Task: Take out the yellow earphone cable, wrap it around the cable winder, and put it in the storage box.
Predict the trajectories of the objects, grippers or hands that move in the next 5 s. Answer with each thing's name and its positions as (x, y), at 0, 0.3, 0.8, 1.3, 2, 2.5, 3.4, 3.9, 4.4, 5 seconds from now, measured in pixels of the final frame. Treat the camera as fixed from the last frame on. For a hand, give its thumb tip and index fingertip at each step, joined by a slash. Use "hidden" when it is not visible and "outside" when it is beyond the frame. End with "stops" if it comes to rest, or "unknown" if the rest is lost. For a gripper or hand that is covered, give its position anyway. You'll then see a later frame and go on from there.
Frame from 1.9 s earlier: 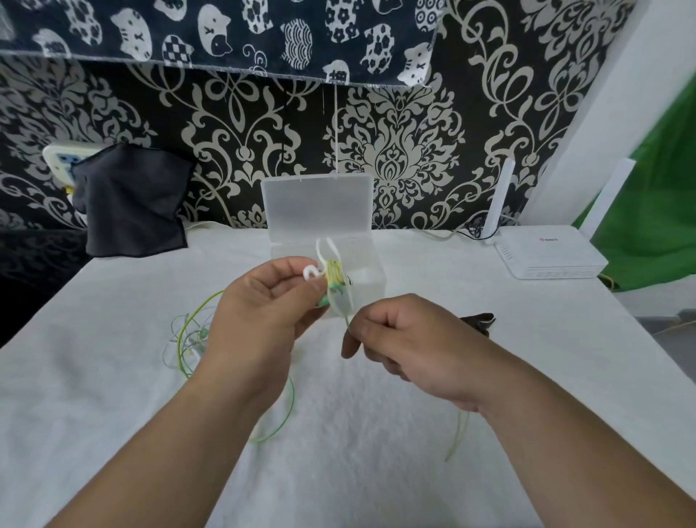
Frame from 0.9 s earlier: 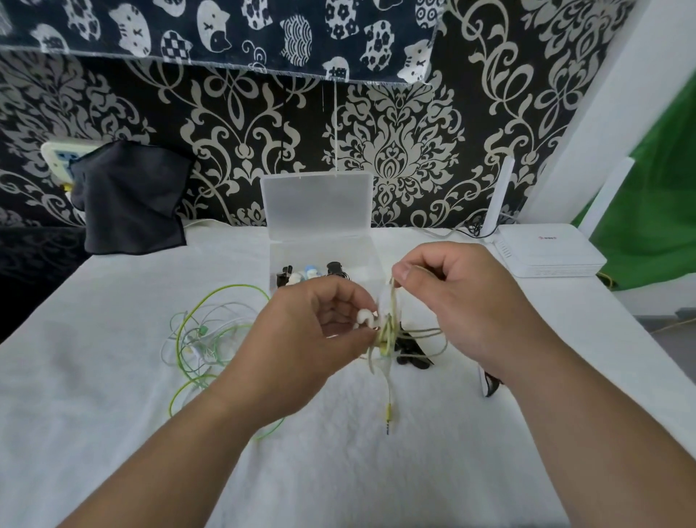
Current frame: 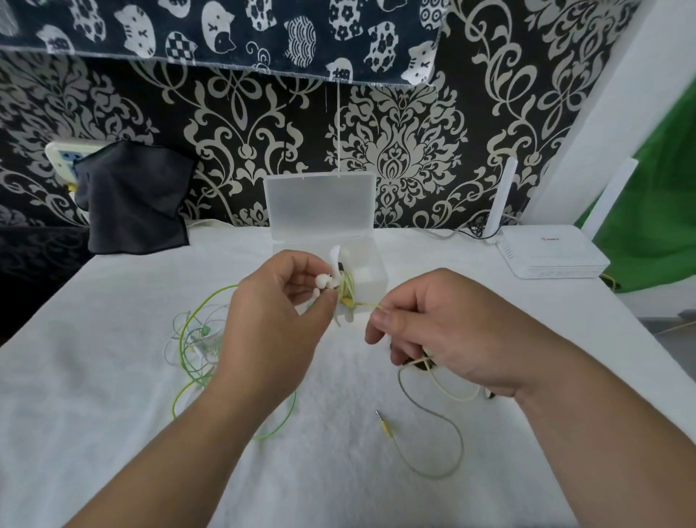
white cable winder: (341, 285) (363, 311) (364, 290) (287, 249) (287, 261) (363, 320) (368, 295) (346, 289) (379, 334) (337, 279)
yellow earphone cable: (348, 292) (368, 318) (366, 293) (293, 254) (292, 263) (368, 322) (370, 295) (351, 292) (384, 336) (341, 279)
left hand: (330, 291)/(332, 278) (355, 310)/(360, 302) (365, 300)/(357, 283) (281, 252)/(284, 242) (285, 263)/(282, 260) (353, 323)/(356, 313) (360, 297)/(359, 286) (340, 297)/(337, 282) (373, 334)/(373, 322) (337, 284)/(330, 275)
right hand: (370, 312)/(371, 344) (389, 281)/(392, 304) (374, 289)/(372, 325) (384, 322)/(381, 318) (376, 332)/(394, 359) (405, 254)/(397, 287) (375, 308)/(376, 350) (377, 291)/(373, 327) (388, 277)/(395, 292) (361, 311)/(360, 353)

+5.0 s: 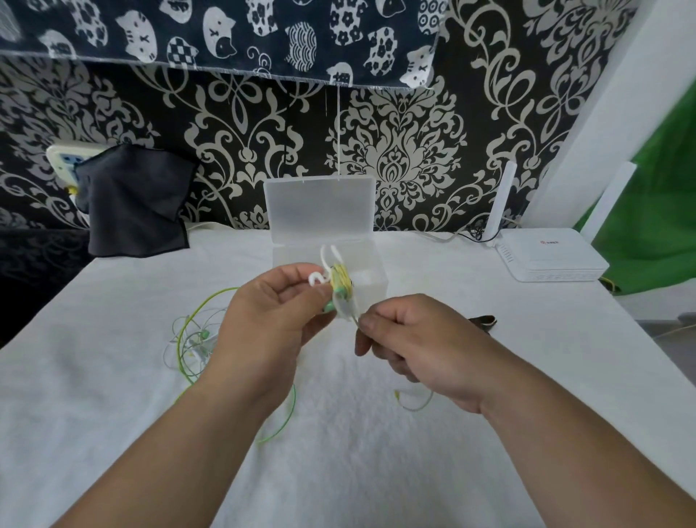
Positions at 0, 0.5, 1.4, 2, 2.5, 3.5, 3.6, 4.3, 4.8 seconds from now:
white cable winder: (337, 283) (342, 297) (390, 336) (336, 288) (337, 295) (368, 351) (368, 351) (347, 292) (335, 293)
yellow earphone cable: (341, 283) (350, 300) (395, 338) (342, 289) (343, 297) (362, 355) (360, 353) (348, 287) (336, 288)
left hand: (337, 287)/(330, 278) (332, 303)/(332, 289) (384, 348)/(382, 325) (329, 297)/(324, 284) (328, 302)/(327, 289) (359, 354)/(378, 348) (353, 349)/(379, 335) (363, 305)/(357, 271) (347, 303)/(342, 272)
right hand: (361, 314)/(359, 357) (362, 325)/(360, 355) (399, 268)/(402, 292) (352, 340)/(348, 367) (347, 340)/(347, 369) (376, 320)/(378, 343) (369, 320)/(368, 340) (368, 289)/(367, 313) (366, 295)/(352, 289)

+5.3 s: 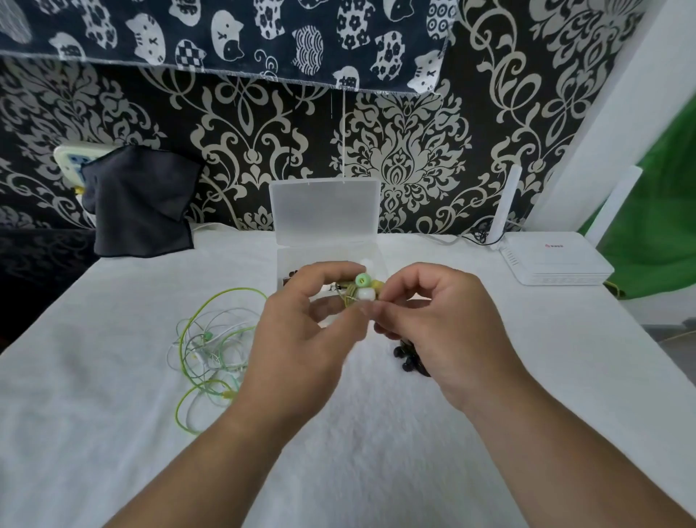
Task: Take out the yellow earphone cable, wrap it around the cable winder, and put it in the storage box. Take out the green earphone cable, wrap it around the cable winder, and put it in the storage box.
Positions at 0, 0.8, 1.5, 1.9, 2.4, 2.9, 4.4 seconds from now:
white cable winder: (363, 294) (358, 314) (356, 323) (357, 334) (364, 274) hidden (363, 276)
yellow earphone cable: (360, 290) (360, 304) (357, 310) (352, 324) (361, 278) hidden (356, 278)
green earphone cable: (212, 357) (212, 357) (212, 357) (212, 357) (212, 357) (212, 357) (299, 351)
white earphone cable: (215, 349) (215, 349) (215, 349) (215, 349) (215, 349) (215, 349) (258, 380)
left hand: (377, 303)/(371, 279) (346, 302)/(358, 282) (348, 305)/(353, 295) (344, 331)/(354, 311) (299, 290)/(296, 257) (244, 269)/(237, 242) (315, 326)/(298, 325)
right hand: (361, 308)/(380, 303) (364, 313)/(349, 289) (364, 316)/(353, 299) (369, 336)/(354, 312) (363, 281)/(365, 267) (356, 270)/(351, 268) (356, 300)/(356, 311)

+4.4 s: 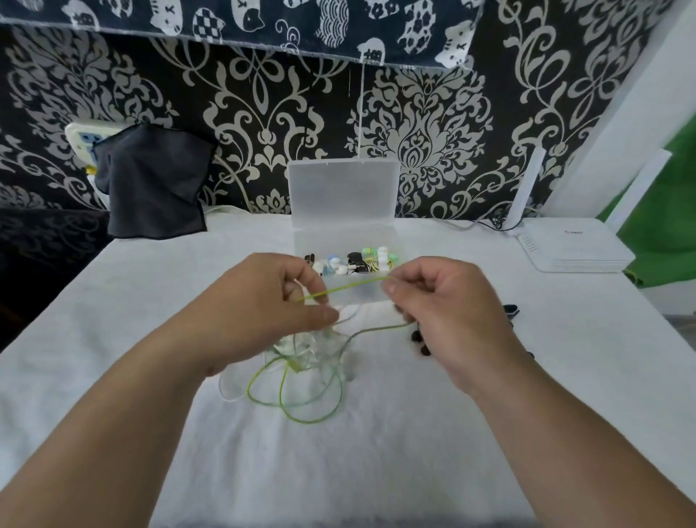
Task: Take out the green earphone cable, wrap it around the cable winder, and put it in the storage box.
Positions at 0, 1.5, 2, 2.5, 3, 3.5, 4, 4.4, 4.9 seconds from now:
green earphone cable: (326, 332) (358, 283) (351, 283) (362, 339) (363, 310) (348, 355) (414, 353) (410, 319) (379, 362)
white earphone cable: (296, 357) (350, 348) (345, 337) (349, 391) (333, 371) (291, 365) (362, 408) (356, 331) (323, 328)
left hand: (339, 307)/(322, 306) (251, 248)/(252, 257) (197, 249)/(211, 243) (332, 277)/(313, 309) (289, 266)/(290, 287) (273, 305)/(272, 255) (417, 364)/(385, 345) (380, 343)/(362, 350) (337, 289)/(339, 297)
right hand: (381, 282)/(382, 293) (463, 253)/(418, 312) (490, 232)/(462, 284) (393, 323)/(399, 247) (420, 261)/(428, 254) (440, 333)/(465, 347) (438, 268)/(436, 264) (490, 217)/(506, 222) (449, 350)/(432, 302)

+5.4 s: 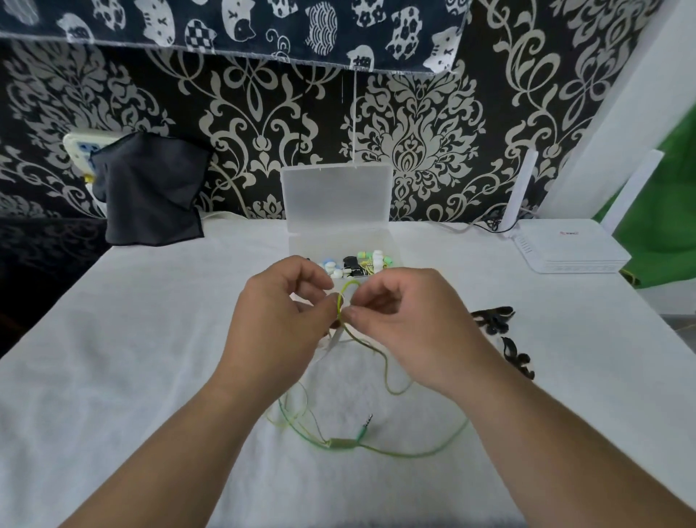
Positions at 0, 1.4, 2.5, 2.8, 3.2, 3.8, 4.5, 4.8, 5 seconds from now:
green earphone cable: (359, 376) (377, 352) (342, 380) (381, 390) (382, 387) (393, 371) (443, 295) (404, 359) (391, 368)
white earphone cable: (324, 335) (261, 337) (285, 360) (278, 349) (257, 367) (257, 367) (295, 351) (297, 366) (300, 371)
left hand: (332, 298)/(331, 290) (225, 302)/(265, 296) (316, 304)/(326, 299) (309, 329)/(319, 325) (248, 294)/(261, 277) (271, 361)/(337, 341) (298, 346)/(295, 331) (309, 336)/(314, 324) (318, 338)/(325, 316)
right hand: (337, 313)/(351, 311) (546, 227)/(563, 239) (328, 305)/(339, 321) (405, 237)/(402, 248) (429, 313)/(431, 325) (314, 407)/(331, 419) (546, 176)/(548, 206) (441, 297)/(451, 314) (396, 308)/(397, 289)

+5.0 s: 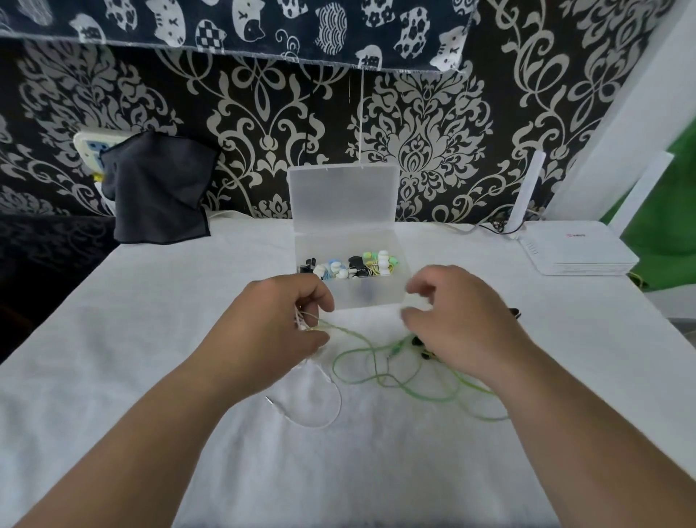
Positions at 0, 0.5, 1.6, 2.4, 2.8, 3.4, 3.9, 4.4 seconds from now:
green earphone cable: (397, 368) (398, 371) (404, 367) (409, 360) (416, 351) (439, 375) (419, 390) (419, 390)
white earphone cable: (307, 370) (313, 377) (294, 384) (295, 393) stops
black cable winder: (518, 372) (518, 372) (518, 372) (518, 372) (518, 372) (518, 372) (518, 372) (575, 322)
left hand: (324, 337)/(331, 315) (355, 331)/(344, 296) (283, 319)/(304, 322) (279, 244)/(293, 245) (252, 247)/(271, 240) (347, 291)/(352, 329) (385, 338)/(379, 343) (382, 315)/(385, 324)
right hand: (402, 308)/(403, 290) (368, 286)/(364, 309) (391, 253)/(376, 273) (411, 333)/(408, 316) (470, 329)/(460, 321) (522, 353)/(554, 383) (546, 366)/(536, 371) (497, 332)/(479, 333)

